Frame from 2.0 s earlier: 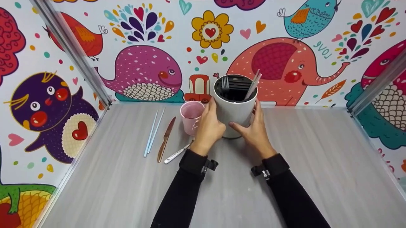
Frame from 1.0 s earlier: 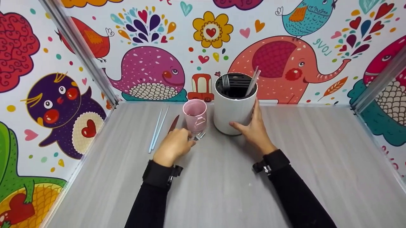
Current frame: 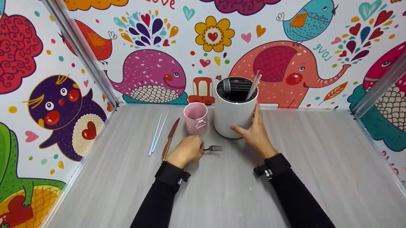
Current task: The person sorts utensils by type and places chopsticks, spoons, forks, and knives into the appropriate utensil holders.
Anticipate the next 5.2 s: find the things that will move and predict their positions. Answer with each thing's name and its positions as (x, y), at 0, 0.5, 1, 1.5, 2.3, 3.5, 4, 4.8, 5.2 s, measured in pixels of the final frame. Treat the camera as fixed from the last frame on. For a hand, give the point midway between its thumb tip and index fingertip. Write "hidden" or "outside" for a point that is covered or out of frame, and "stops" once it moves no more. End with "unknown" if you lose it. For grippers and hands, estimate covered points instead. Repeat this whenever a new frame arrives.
silver fork with white handle: (204, 149) (211, 140) (216, 132) (215, 111) (225, 93) (228, 90) (231, 89) stops
left hand: (200, 154) (212, 145) (217, 136) (220, 113) (227, 95) (226, 96) (223, 100) (212, 108) (182, 105)

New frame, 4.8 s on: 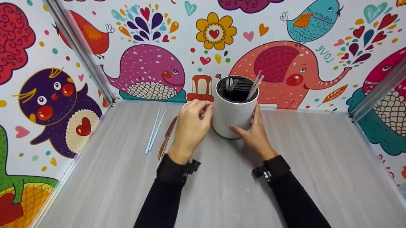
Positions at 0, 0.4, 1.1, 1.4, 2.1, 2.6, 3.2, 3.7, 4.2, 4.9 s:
copper table knife: (167, 137) (168, 135) (168, 133) (170, 135) (171, 136) (173, 120) (171, 108) (168, 100) (175, 95) (185, 105)
left hand: (212, 108) (181, 104) (164, 139) (167, 141) (168, 145) (173, 127) (173, 115) (172, 106) (179, 102) (185, 109)
right hand: (244, 116) (244, 116) (243, 116) (244, 116) (244, 117) (244, 117) (246, 112) (237, 123) (212, 131) (200, 130)

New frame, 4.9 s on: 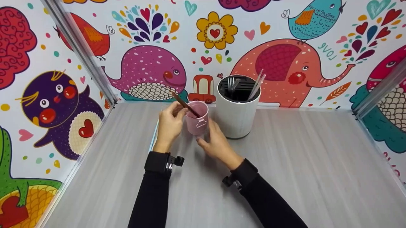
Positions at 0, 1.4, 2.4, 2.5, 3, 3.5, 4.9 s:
copper table knife: (187, 106) (195, 117) stops
light blue chopstick: (164, 124) (164, 124) (164, 124) (164, 124) (162, 127) (165, 125) (172, 96)
left hand: (187, 110) (179, 113) (160, 134) (159, 136) (159, 136) (161, 137) (170, 99)
right hand: (203, 130) (203, 127) (259, 113) (262, 110) (251, 116) stops

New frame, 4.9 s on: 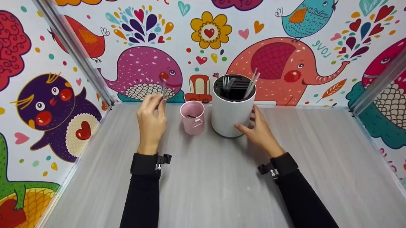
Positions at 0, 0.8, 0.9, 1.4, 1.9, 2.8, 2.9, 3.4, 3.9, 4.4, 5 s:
light blue chopstick: (164, 96) (220, 97) (225, 95) (236, 96) (242, 92) (247, 91) stops
left hand: (165, 100) (225, 98) (230, 98) (239, 99) (242, 98) (244, 100) (244, 100) (239, 104) (207, 103) (154, 109) (153, 139)

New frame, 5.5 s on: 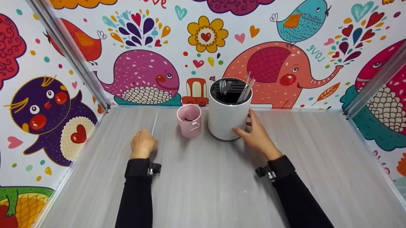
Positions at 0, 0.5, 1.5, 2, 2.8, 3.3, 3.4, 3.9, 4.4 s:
light blue chopstick: (153, 131) (160, 124) (165, 99) (188, 105) (240, 104) (244, 97) stops
left hand: (151, 144) (159, 131) (168, 110) (186, 104) (239, 103) (241, 103) (241, 102) (239, 101) (240, 107)

